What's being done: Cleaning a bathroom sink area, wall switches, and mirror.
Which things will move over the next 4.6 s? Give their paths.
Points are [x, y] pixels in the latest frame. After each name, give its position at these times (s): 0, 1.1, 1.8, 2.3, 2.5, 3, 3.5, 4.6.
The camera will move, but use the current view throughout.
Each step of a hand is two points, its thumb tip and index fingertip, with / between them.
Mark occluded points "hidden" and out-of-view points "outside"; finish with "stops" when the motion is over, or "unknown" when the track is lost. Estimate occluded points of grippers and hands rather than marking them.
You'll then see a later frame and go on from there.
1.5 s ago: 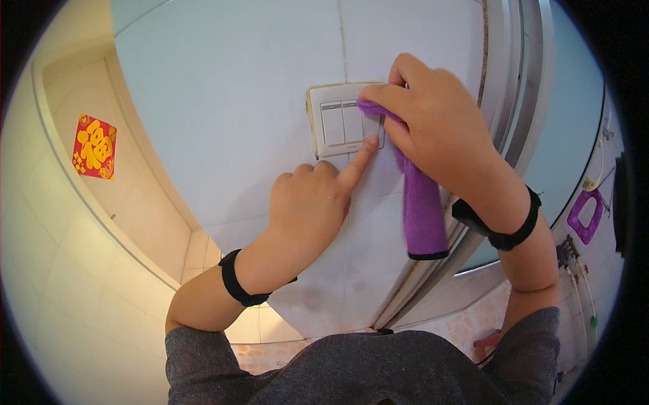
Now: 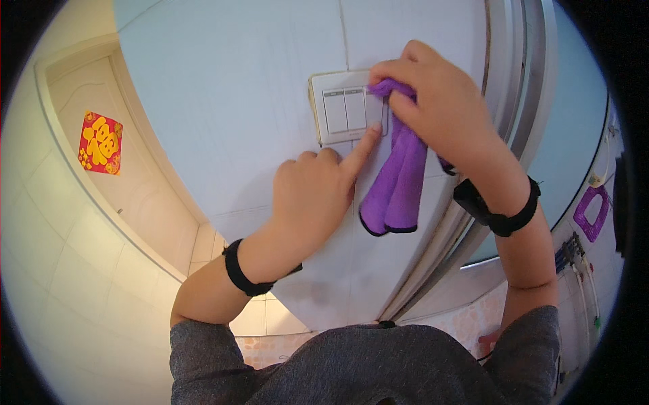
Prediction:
purple cleaning cloth: [400, 172] [290, 213] [316, 212] [360, 211] [395, 177] [389, 172] [409, 168] [395, 91]
left hand: [342, 176]/[371, 129] [294, 109]/[356, 96] [298, 100]/[358, 92] [311, 109]/[365, 93] [320, 134]/[367, 110] [330, 128]/[339, 112] [331, 128]/[361, 106] [330, 135]/[362, 110]
right hand: [400, 91]/[391, 83] [300, 158]/[309, 152] [352, 138]/[352, 145] [394, 135]/[397, 137] [428, 99]/[437, 94] [382, 88]/[371, 77] [399, 72]/[398, 65] outside

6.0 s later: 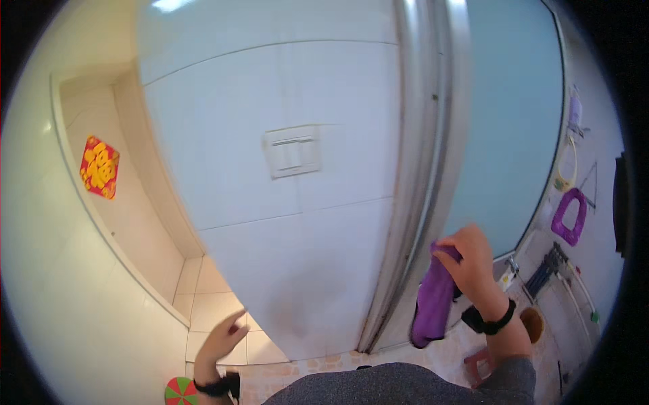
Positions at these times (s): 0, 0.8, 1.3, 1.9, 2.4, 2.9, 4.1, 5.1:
purple cleaning cloth: [436, 294] [514, 315] [501, 366] [529, 363] [555, 329] [554, 331] [577, 314] [577, 316]
frosted glass door: [507, 142] [507, 142] [507, 142] [507, 142] [507, 142] [471, 198] [453, 203] [464, 230]
left hand: [249, 330]/[245, 311] [383, 315]/[384, 303] [454, 320]/[450, 314] [496, 302]/[491, 300] [518, 289]/[514, 280] [517, 287]/[515, 280] [519, 279]/[509, 280] [516, 277]/[512, 278]
right hand: [440, 254]/[446, 245] [543, 317]/[527, 305] [517, 371]/[511, 367] [543, 364]/[538, 361] [566, 327]/[560, 327] [565, 329]/[560, 329] [583, 310]/[580, 311] [585, 311]/[581, 312]

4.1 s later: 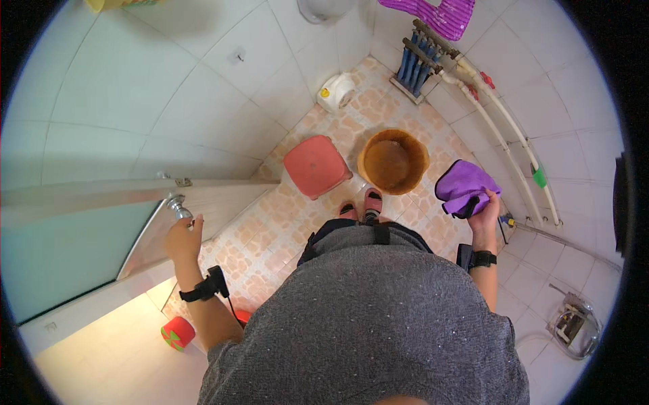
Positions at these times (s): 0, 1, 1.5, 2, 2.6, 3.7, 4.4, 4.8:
purple cleaning cloth: [465, 187] [456, 204] [473, 215] [488, 203] [456, 139] [458, 130] stops
frosted glass door: [71, 248] [98, 226] [89, 227] [84, 237] [78, 280] [86, 269] stops
left hand: [199, 217]/[188, 222] [208, 200]/[197, 209] [205, 204]/[194, 214] [204, 211]/[195, 221] [191, 219]/[186, 233] [196, 210]/[193, 227] stops
right hand: [482, 187]/[476, 180] [477, 203]/[469, 197] [495, 220]/[488, 211] [508, 207]/[501, 198] [473, 130]/[464, 126] [475, 118]/[466, 118] stops

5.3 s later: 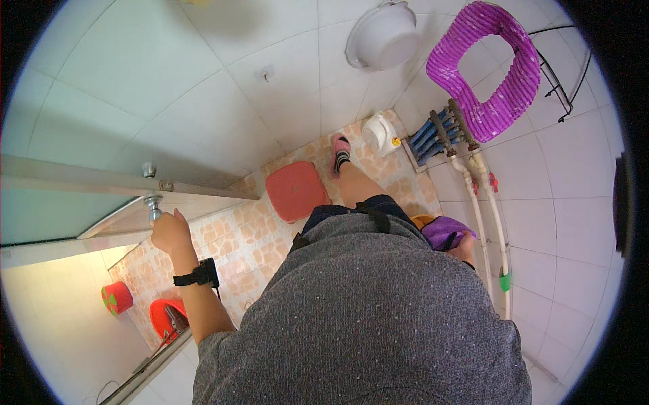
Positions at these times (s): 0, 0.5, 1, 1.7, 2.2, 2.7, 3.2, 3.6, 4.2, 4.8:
purple cleaning cloth: [444, 233] [448, 238] [451, 236] [447, 234] [448, 238] [434, 252] [414, 241] [411, 235] [408, 239] [394, 248]
frosted glass door: [59, 211] [60, 208] [64, 209] [57, 214] [53, 246] [71, 257] [81, 265] [83, 263] [87, 261] [90, 259]
left hand: [175, 209]/[167, 222] [176, 206]/[167, 219] [173, 208]/[166, 223] [179, 219]/[169, 231] [182, 247]/[170, 257] [189, 270]/[179, 279] [191, 286]/[187, 295] [195, 290]/[187, 297] [181, 276]/[181, 280] [336, 219]/[342, 217]
right hand: [461, 230]/[453, 227] [463, 238]/[455, 233] [466, 235]/[459, 229] [463, 228]/[455, 226] [461, 233]/[454, 230] [448, 245]/[440, 242] [426, 235]/[418, 234] [426, 236]/[419, 230] [437, 228]/[424, 223] [451, 225]/[423, 217]

